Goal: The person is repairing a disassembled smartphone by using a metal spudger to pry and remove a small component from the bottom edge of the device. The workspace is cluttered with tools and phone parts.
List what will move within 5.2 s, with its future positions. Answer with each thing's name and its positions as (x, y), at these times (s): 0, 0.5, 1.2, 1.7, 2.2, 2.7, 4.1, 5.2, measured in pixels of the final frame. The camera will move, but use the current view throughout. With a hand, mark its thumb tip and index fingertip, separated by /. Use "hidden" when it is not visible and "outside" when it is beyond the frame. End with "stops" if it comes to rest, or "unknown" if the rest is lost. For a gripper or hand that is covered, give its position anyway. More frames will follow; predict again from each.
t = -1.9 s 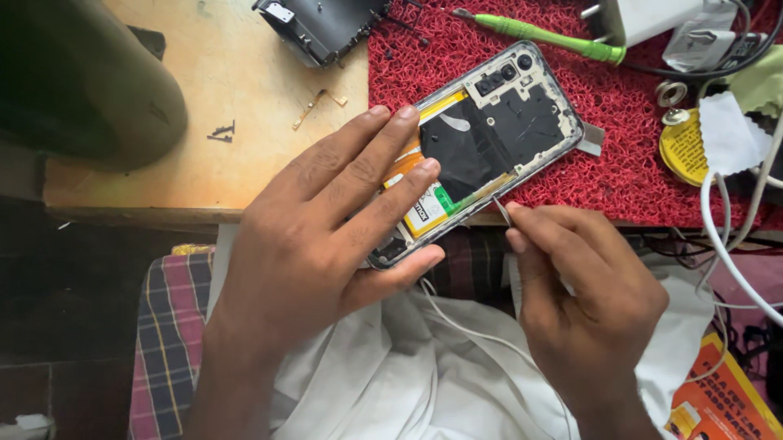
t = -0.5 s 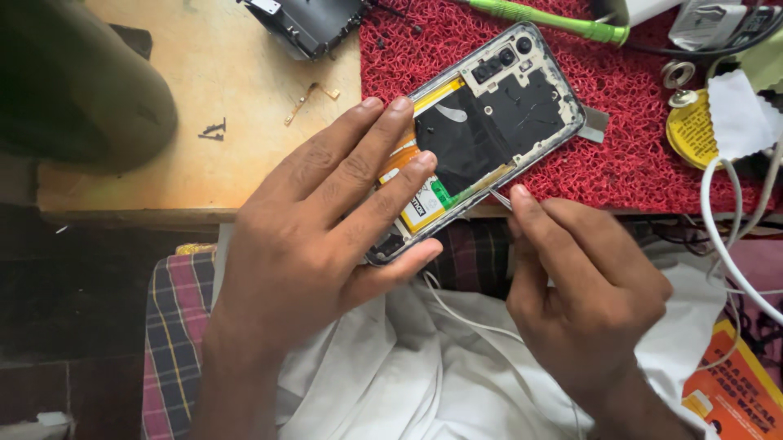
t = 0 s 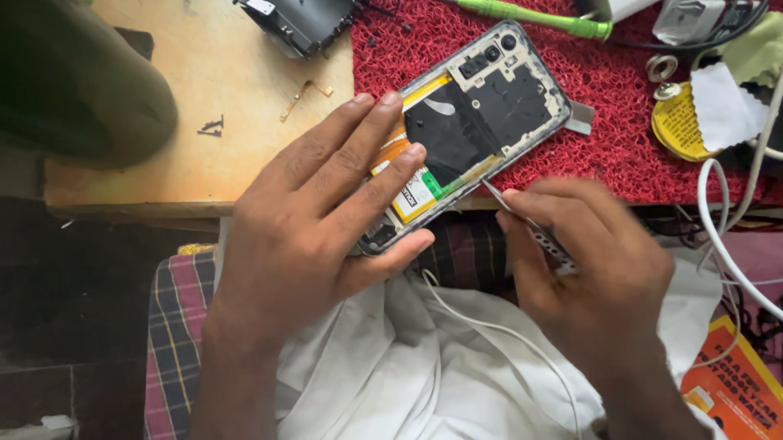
thin metal tweezers: (535, 229) (529, 229) (499, 201) (499, 194) (514, 221) (517, 226) (512, 229) (503, 210)
right hand: (505, 214)/(518, 197) (499, 211)/(508, 187) (494, 214)/(510, 198) (500, 200)/(510, 186) (489, 212)/(508, 190) (496, 215)/(519, 203) (491, 230)/(514, 214) (505, 227)/(509, 209)

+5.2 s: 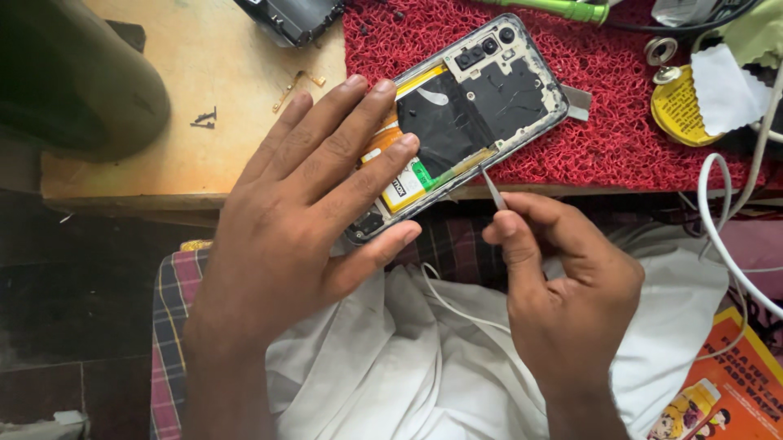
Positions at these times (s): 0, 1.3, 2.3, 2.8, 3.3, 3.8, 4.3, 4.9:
opened smartphone with exposed battery: (434, 128) (449, 111) stops
thin metal tweezers: (500, 203) (490, 281) (444, 276) (485, 265) (475, 317) (448, 331) (474, 301) (485, 254)
flat metal razor blade: (576, 104) (576, 104) (594, 102) (538, 249) (513, 271) (517, 254) (587, 215) (624, 73)
left hand: (417, 233)/(413, 141) (477, 281)/(478, 253) (451, 212)/(484, 196) (503, 279)/(514, 221) (538, 313)/(515, 253) (510, 284)/(507, 258) (506, 285)/(508, 234) (492, 305)/(484, 281)
right hand: (502, 220)/(507, 201) (492, 305)/(494, 249) (607, 130)/(622, 102) (577, 249)/(588, 235) (530, 280)/(544, 260) (550, 268)/(564, 254) (612, 222)/(624, 217) (467, 323)/(507, 254)

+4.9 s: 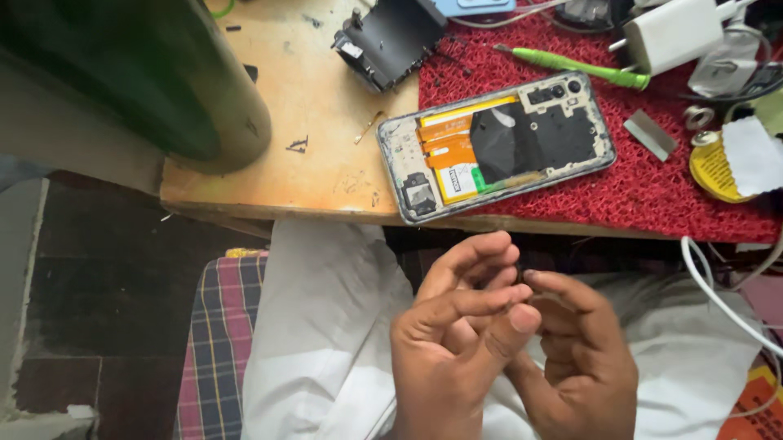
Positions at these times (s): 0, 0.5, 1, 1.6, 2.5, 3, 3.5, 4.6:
thin metal tweezers: (519, 276) (529, 290) (530, 205) (535, 188) (505, 216) (507, 219) (508, 210) (526, 221)
left hand: (528, 315)/(522, 294) (337, 273)/(343, 260) (435, 231)/(384, 115) (432, 227)/(386, 118) (439, 228)/(389, 129) (440, 225)/(385, 124) (444, 231)/(385, 132) (451, 230)/(395, 144)
right hand: (496, 343)/(536, 282) (561, 316)/(547, 284) (555, 216)/(519, 185) (532, 205)/(500, 182) (563, 257)/(521, 202) (525, 234)/(523, 204) (529, 218)/(513, 197) (519, 232)/(529, 208)

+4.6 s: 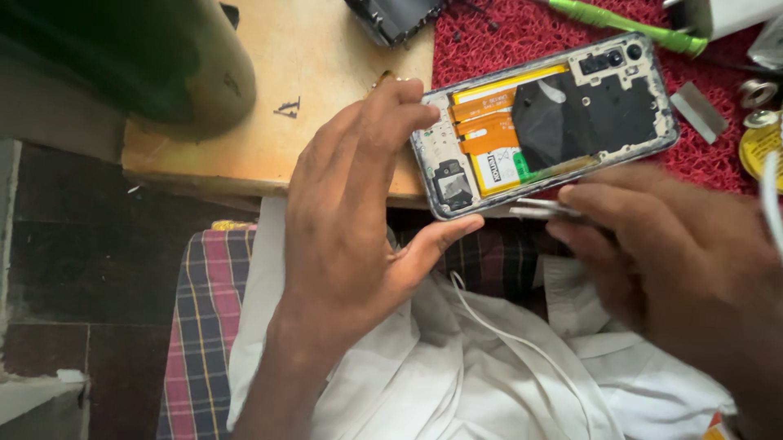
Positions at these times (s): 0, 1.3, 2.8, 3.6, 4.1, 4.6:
thin metal tweezers: (565, 213) (532, 211) (574, 218) (573, 230) (529, 209) (523, 210)
left hand: (477, 220)/(420, 111) (482, 232)/(413, 112) (485, 234)/(404, 91) (493, 239)/(410, 101) (490, 237)/(409, 110) (494, 242)/(407, 108)
right hand: (554, 224)/(572, 198) (553, 204)/(536, 189) (543, 212)/(521, 193) (536, 222)/(523, 207) (551, 219)/(545, 205) (558, 215)/(544, 199)

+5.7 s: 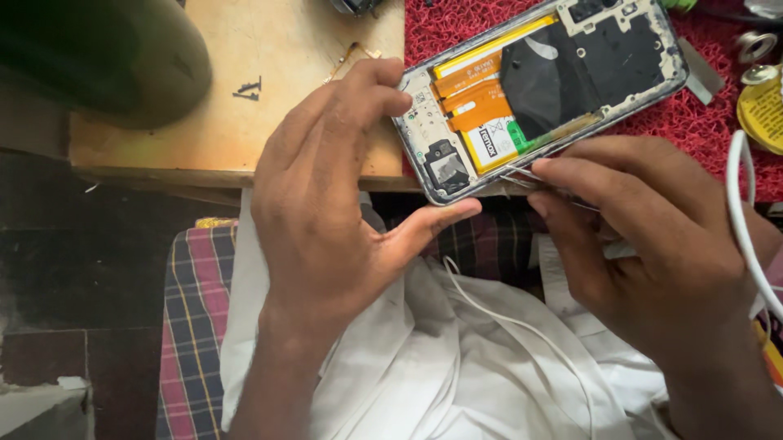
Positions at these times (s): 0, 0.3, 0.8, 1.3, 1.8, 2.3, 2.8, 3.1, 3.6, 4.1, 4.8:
thin metal tweezers: (560, 193) (545, 190) (579, 178) (501, 213) (530, 188) (531, 181) (526, 192) (521, 192) (541, 188) (529, 183) (538, 205)
left hand: (485, 204)/(387, 84) (482, 204)/(388, 91) (483, 210)/(386, 92) (458, 206)/(396, 97) (476, 209)/(399, 69) (482, 211)/(395, 62) (486, 222)/(398, 66) (490, 221)/(403, 65) (483, 217)/(397, 64) stops
right hand: (538, 190)/(550, 163) (542, 189)/(544, 167) (560, 187)/(534, 161) (537, 253)/(528, 225) (557, 186)/(559, 174) (572, 178)/(549, 164) (566, 190)/(541, 170) (557, 181)/(537, 172) (550, 192)/(563, 175) (549, 197)/(550, 168) (520, 214)/(534, 185)

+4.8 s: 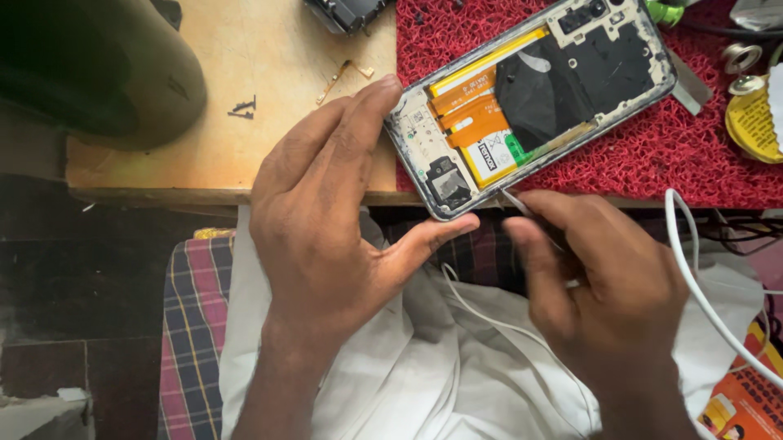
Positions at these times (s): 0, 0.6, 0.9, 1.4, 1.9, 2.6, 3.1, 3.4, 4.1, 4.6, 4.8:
thin metal tweezers: (533, 216) (540, 220) (538, 211) (516, 205) (537, 230) (514, 217) (510, 211) (540, 238) (512, 231) (509, 223) (511, 218)
right hand: (516, 225)/(529, 196) (517, 223)/(533, 206) (527, 225)/(532, 202) (525, 217)/(525, 206) (504, 221)/(523, 211) (502, 233)/(510, 222) (507, 223)/(513, 216) (514, 229)/(523, 216) (503, 249)/(520, 218) (508, 240)/(515, 212) (517, 231)/(513, 209)

